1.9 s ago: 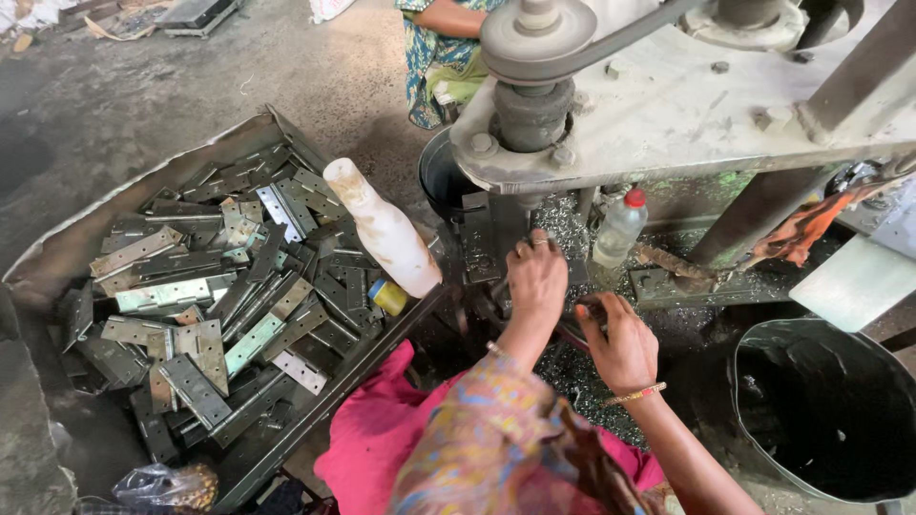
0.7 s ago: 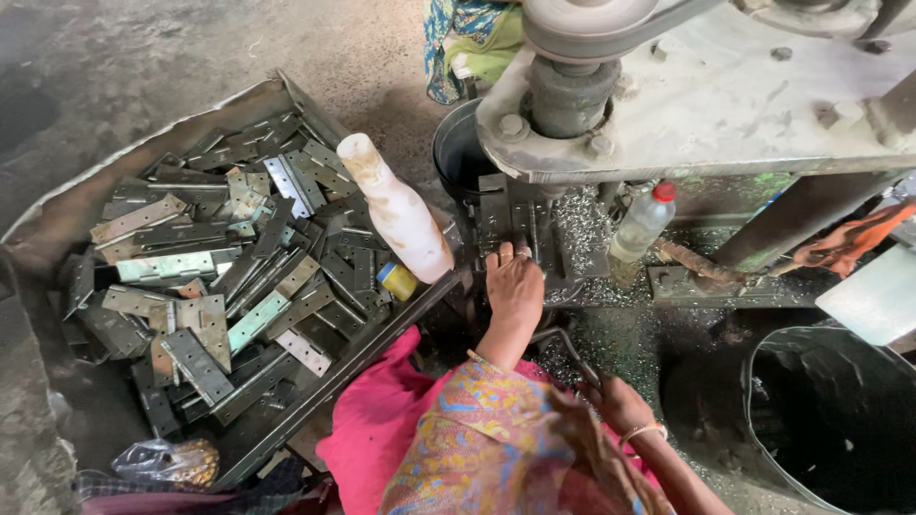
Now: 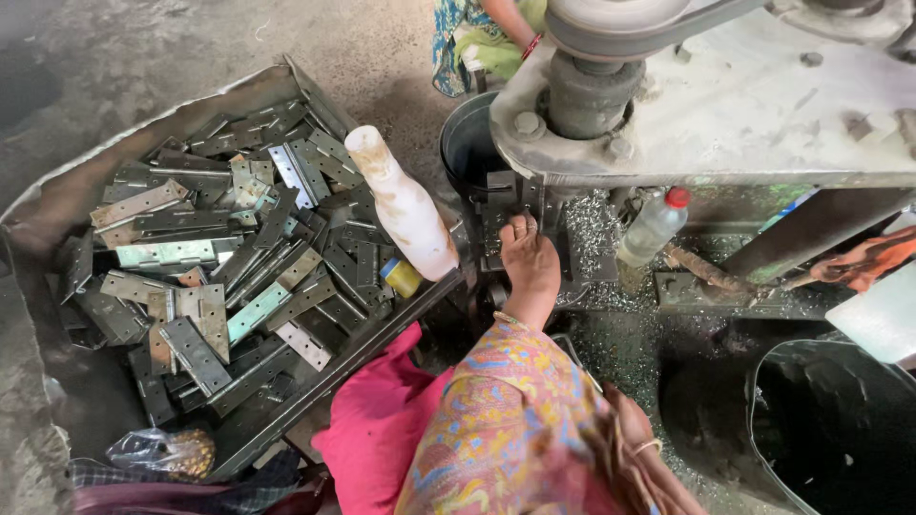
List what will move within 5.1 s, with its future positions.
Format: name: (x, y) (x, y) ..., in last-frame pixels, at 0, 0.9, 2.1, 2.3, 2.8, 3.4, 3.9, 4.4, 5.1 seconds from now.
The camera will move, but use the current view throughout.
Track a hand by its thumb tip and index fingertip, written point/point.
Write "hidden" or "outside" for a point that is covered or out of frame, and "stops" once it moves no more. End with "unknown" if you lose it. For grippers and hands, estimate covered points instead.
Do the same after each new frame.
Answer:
bent metal lever handle: (568, 348) (547, 327) (553, 330) (560, 331) (578, 336) (577, 356) (573, 343) (570, 336) (586, 334)
dark steel hinge: (531, 205) (267, 324) hidden hidden hidden hidden hidden hidden hidden
mint green hinge: (256, 312) (256, 312) (241, 355) (290, 340) (555, 267) (538, 260) (531, 236) (528, 207) (553, 284)
blue-grey hinge: (196, 356) (196, 356) (175, 384) (225, 398) stops
left hand: (541, 246)/(538, 240) (305, 326)/(252, 328) (228, 364)/(206, 360) (279, 338)/(271, 324) (555, 298)/(570, 276) (543, 281)/(535, 261) (544, 268)/(536, 248) (532, 246)/(527, 232) (546, 306)/(552, 288)
right hand: (602, 380)/(607, 376) (577, 344)/(589, 334) (574, 350)/(588, 342) (577, 350)/(591, 343) (593, 357)/(613, 344) (584, 387)/(596, 384) (588, 380)/(603, 382) (588, 383)/(604, 387) (599, 326)/(614, 317)

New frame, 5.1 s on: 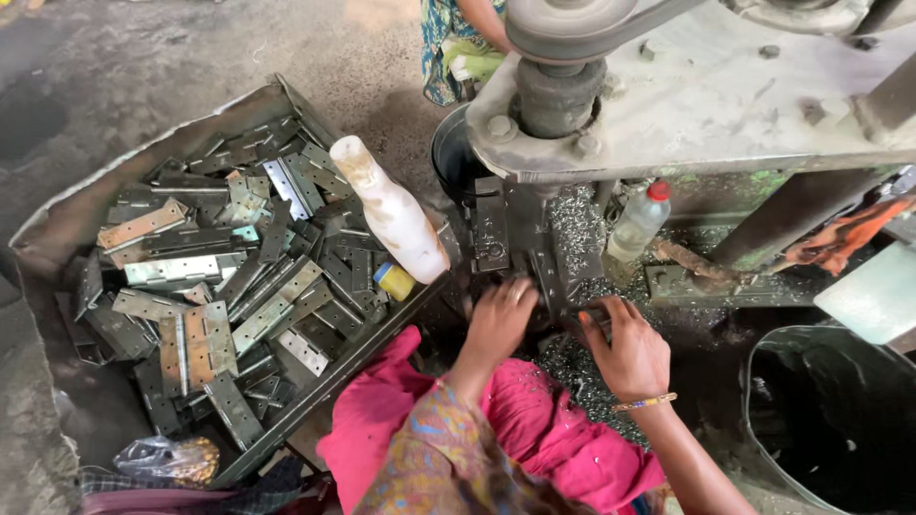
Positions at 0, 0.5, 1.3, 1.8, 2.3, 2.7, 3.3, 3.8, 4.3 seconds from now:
bent metal lever handle: (572, 326) (573, 308) (565, 345) (564, 346) (561, 333) (557, 318) (552, 315) (548, 322) (550, 329)
mint green hinge: (541, 280) (524, 252) (524, 229) (517, 218) (489, 218) (287, 321) hidden hidden hidden
left hand: (535, 302)/(541, 284) (536, 283)/(531, 267) (532, 265)/(526, 261) (531, 256)/(523, 242) (506, 243)/(503, 236) (328, 323)/(287, 326) (263, 292)/(246, 276) (274, 325)/(270, 308) (303, 322)/(295, 306)
right hand: (585, 318)/(600, 309) (586, 318)/(605, 311) (579, 379)/(590, 380) (581, 383)/(590, 381) (584, 376)/(589, 364) (583, 324)/(598, 320) (578, 330)/(591, 321) (575, 345)/(588, 337) (573, 350)/(586, 342)

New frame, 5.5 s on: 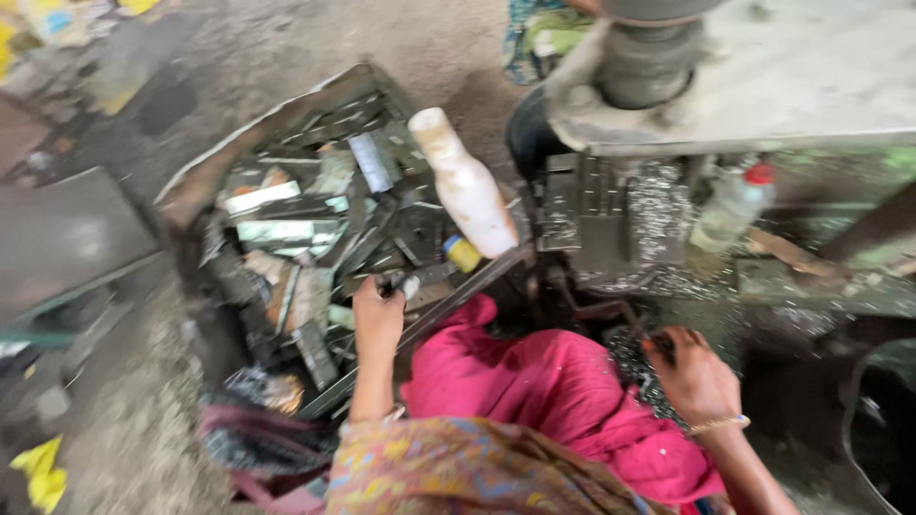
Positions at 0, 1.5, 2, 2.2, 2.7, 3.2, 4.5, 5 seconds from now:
bent metal lever handle: (631, 316) (648, 322) (641, 330) (644, 338) (637, 327) (650, 321) (651, 330) (646, 335)
pinkish silver hinge: (398, 286) (600, 197) (591, 188) (594, 193) (583, 195) (628, 218) (596, 203) (592, 191)
left hand: (407, 289)/(401, 279) (608, 250)/(607, 240) (602, 235)/(603, 223) (603, 229)/(601, 219) (607, 239)/(599, 217) (627, 252)/(627, 241) (609, 252)/(608, 255) (602, 233)/(599, 230)
right hand: (647, 343)/(664, 336) (668, 376)/(681, 375) (659, 373)/(672, 378) (661, 379)/(675, 383) (665, 356)/(682, 337) (672, 312)/(691, 300) (667, 383)/(676, 382) (669, 377)/(680, 381)

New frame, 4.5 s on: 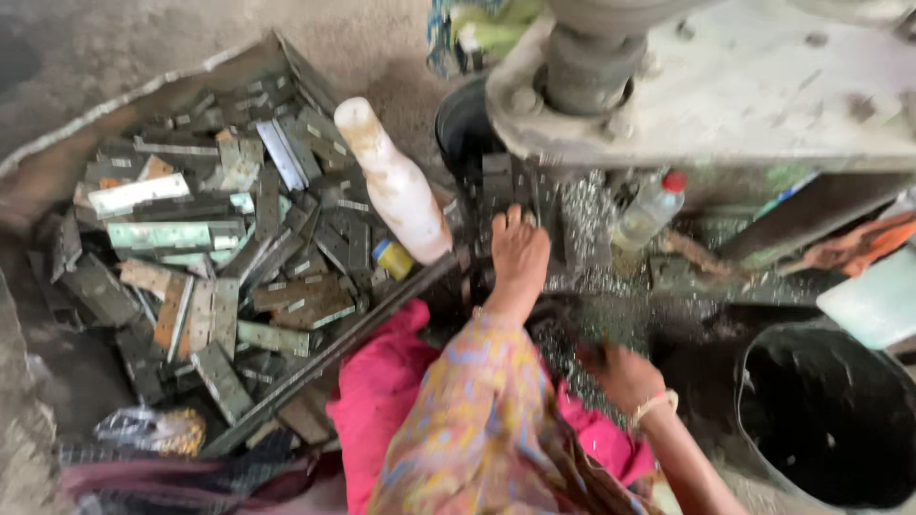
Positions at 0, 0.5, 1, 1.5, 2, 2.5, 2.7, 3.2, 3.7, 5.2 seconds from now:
bent metal lever handle: (571, 322) (567, 327) (576, 358) (557, 313) (555, 312) (559, 309) (571, 312) (577, 327) (571, 334) (568, 327)
pinkish silver hinge: (525, 200) (521, 188) (504, 196) (270, 290) (272, 318) (274, 347) stops
pale green-grey hinge: (273, 339) (273, 339) (273, 339) (273, 339) (333, 300) (402, 256) (517, 238) (537, 224) (529, 230) (527, 191)
left hand: (536, 249)/(535, 252) (530, 230)/(526, 227) (527, 217)/(525, 212) (312, 295)/(308, 275) (277, 291)/(278, 277) (373, 269)/(382, 244) (506, 258)/(509, 229) (547, 259)/(539, 246) (538, 269)/(531, 255) (532, 230)/(527, 213)
right hand: (585, 372)/(592, 370) (587, 367)/(596, 369) (574, 369)/(586, 366) (588, 320)/(605, 308) (581, 317)/(597, 307) (583, 320)/(600, 314) (590, 319)/(607, 314) (586, 351)/(606, 346) (580, 370)/(596, 373) (583, 369)/(596, 377)

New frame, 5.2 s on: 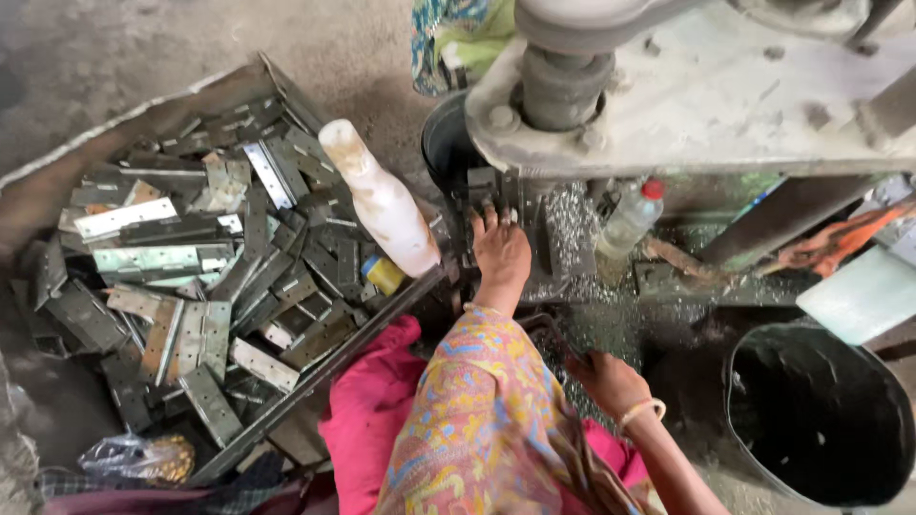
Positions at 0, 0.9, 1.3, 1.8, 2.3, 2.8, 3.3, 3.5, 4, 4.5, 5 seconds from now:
bent metal lever handle: (555, 333) (569, 335) (557, 308) (561, 323) (556, 333) (557, 339) (558, 344) (553, 322) (561, 325) (540, 323) (552, 317)
pale green-grey hinge: (510, 200) (546, 232) (522, 249) (513, 232) (513, 220) (506, 205) (509, 210) (495, 185) (438, 276) (207, 363) (251, 367)
grey hinge with rusty leaf: hidden hidden hidden hidden hidden hidden hidden (196, 332) (196, 332) (158, 348) (386, 276)
left hand: (516, 238)/(510, 222) (547, 244)/(546, 234) (526, 286)/(518, 275) (514, 274)/(515, 267) (520, 262)/(516, 259) (519, 242)/(515, 232) (514, 252)/(508, 236) (508, 238)/(501, 232) (452, 274)/(431, 270) (210, 338)/(174, 330) (380, 270)/(374, 245)
right hand: (572, 374)/(585, 382) (583, 317)/(596, 305) (577, 325)/(596, 310) (579, 373)/(597, 372) (569, 365)/(586, 370) (568, 368)/(579, 373) (561, 371)/(578, 378) (572, 369)/(585, 370) (599, 343)/(611, 337) (578, 333)/(595, 339) (581, 323)/(595, 324)

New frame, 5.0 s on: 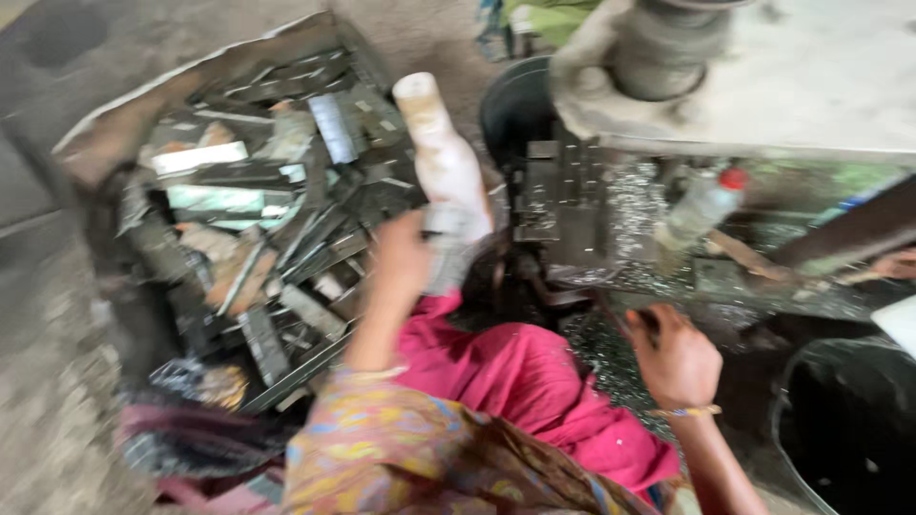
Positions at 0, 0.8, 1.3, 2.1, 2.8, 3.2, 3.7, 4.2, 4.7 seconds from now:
bent metal lever handle: (604, 306) (603, 342) (600, 334) (595, 336) (606, 320) (619, 326) (614, 314) (611, 312) (611, 302)
grey hinge with rusty leaf: (447, 246) (578, 236) (569, 223) (567, 191) (579, 232) (634, 208) (611, 271) (588, 237) (577, 238)
left hand: (433, 240)/(430, 215) (582, 268)/(572, 253) (569, 262)/(564, 253) (572, 229)/(570, 219) (565, 248)/(565, 220) (611, 236)/(617, 221) (574, 260)/(575, 241) (592, 253)/(577, 233) (573, 270)/(569, 258)
right hand: (635, 316)/(649, 319) (608, 370)/(627, 376) (604, 371)/(615, 373) (606, 370)/(614, 370) (628, 329)/(648, 314) (639, 310)/(653, 297) (638, 306)/(654, 300) (633, 315)/(648, 307) (629, 318)/(648, 309)

